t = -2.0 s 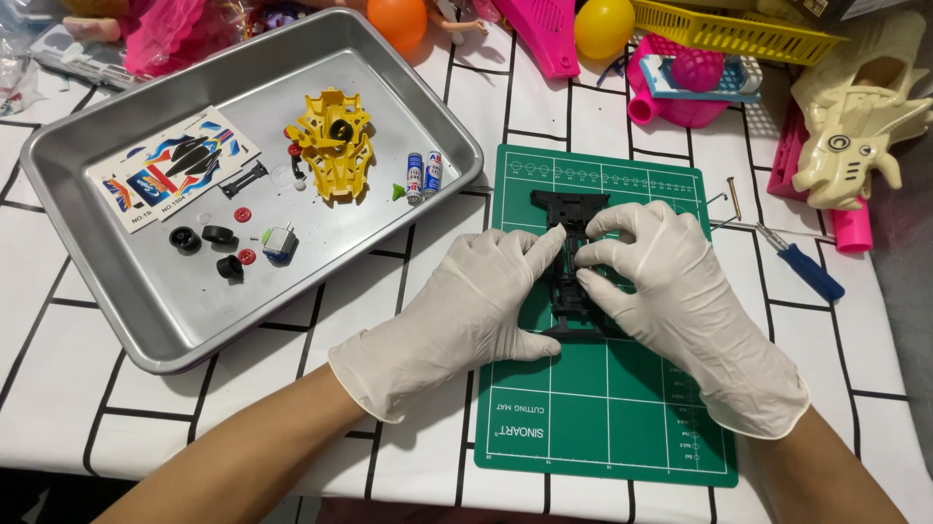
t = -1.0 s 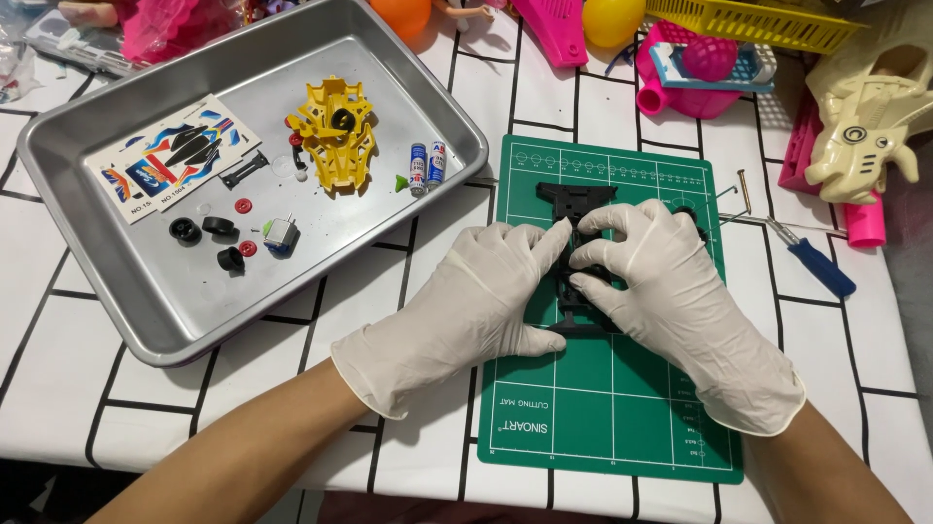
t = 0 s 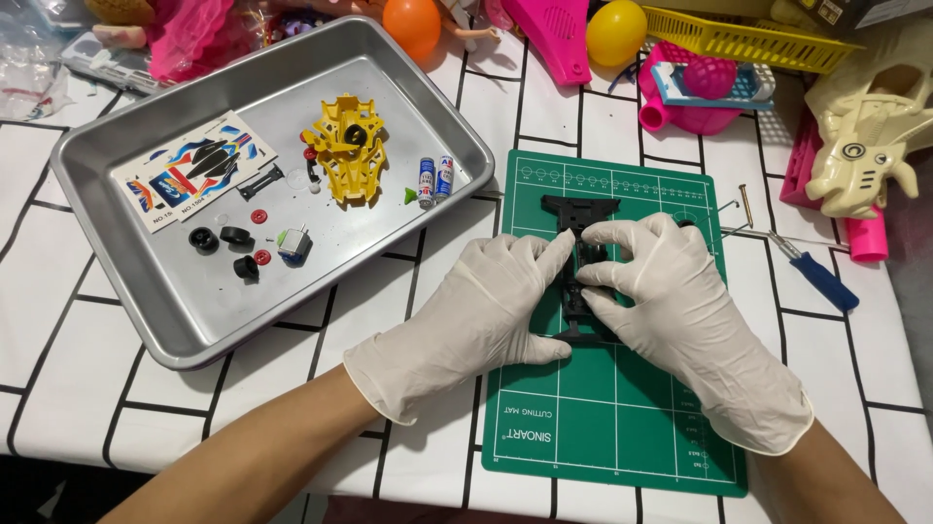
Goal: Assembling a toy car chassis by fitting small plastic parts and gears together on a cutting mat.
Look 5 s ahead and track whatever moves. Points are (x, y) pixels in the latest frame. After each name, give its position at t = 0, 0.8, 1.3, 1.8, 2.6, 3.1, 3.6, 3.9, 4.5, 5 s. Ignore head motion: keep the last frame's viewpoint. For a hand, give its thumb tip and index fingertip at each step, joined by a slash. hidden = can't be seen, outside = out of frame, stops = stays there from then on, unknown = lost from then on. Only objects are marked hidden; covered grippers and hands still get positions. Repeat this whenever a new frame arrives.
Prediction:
left hand: (566, 357)/(566, 242) (573, 352)/(569, 229) (569, 352)/(569, 233) (567, 352)/(570, 233) (573, 262)/(588, 149) (598, 261)/(575, 130) (583, 241)/(646, 205) (501, 161)/(532, 118) (304, 201)/(307, 179) (292, 194)/(306, 191)
right hand: (588, 287)/(583, 278) (586, 275)/(586, 279) (597, 279)/(590, 267) (611, 285)/(587, 273) (509, 363)/(526, 322) (536, 352)/(517, 337) (501, 381)/(505, 374) (587, 422)/(587, 328) (633, 343)/(708, 233) (670, 313)/(730, 245)

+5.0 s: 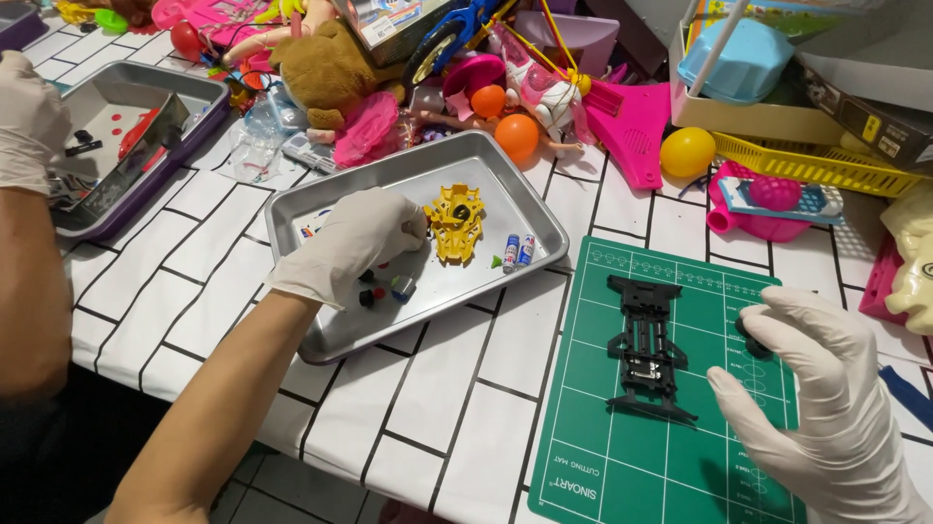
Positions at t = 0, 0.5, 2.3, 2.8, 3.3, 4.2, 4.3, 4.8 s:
small silver electric motor: (402, 287) (402, 287) (404, 285) (413, 283) (435, 243) (671, 368) (682, 366) (681, 380)
left hand: (411, 245)/(420, 244) (399, 243)/(406, 233) (402, 286)/(409, 275) (407, 307)/(420, 298) (434, 272)/(434, 266) (634, 349)/(642, 346) (632, 347)/(640, 346) (635, 362)/(639, 350)
right hand: (715, 376)/(761, 313) (738, 363)/(773, 311) unknown

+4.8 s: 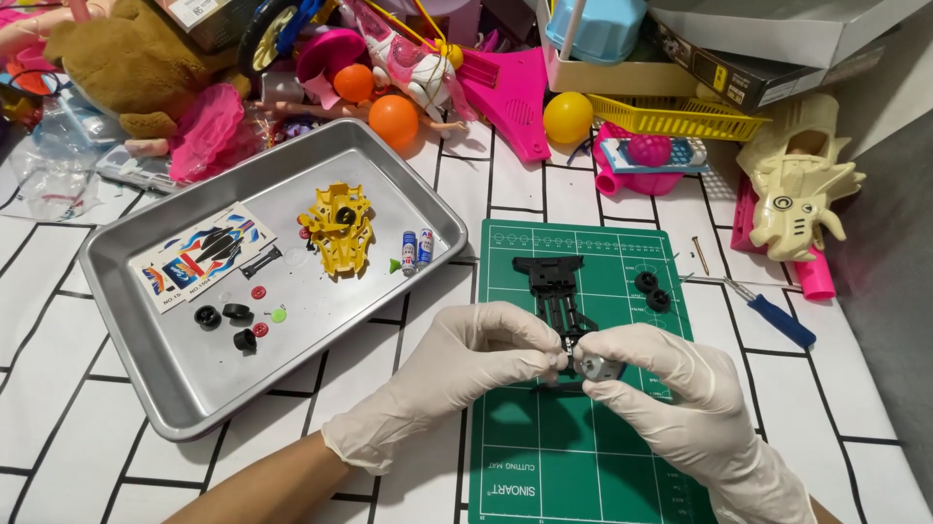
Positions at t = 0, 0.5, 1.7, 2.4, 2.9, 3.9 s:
small silver electric motor: (598, 368) (585, 379) (565, 401) (557, 416) (558, 423) (566, 414)
tiny white pinion gear: (563, 360) (560, 366) (546, 395) (544, 409) (545, 418) (548, 408)
left hand: (551, 364)/(553, 349) (547, 373)/(551, 354) (543, 413)/(538, 392) (539, 424)/(532, 401) (542, 430)/(532, 408) (547, 423)/(542, 381)
right hand: (587, 387)/(590, 347) (574, 399)/(573, 348) (561, 414)/(548, 373) (558, 415)/(543, 383) (561, 417)/(544, 387) (567, 424)/(551, 381)

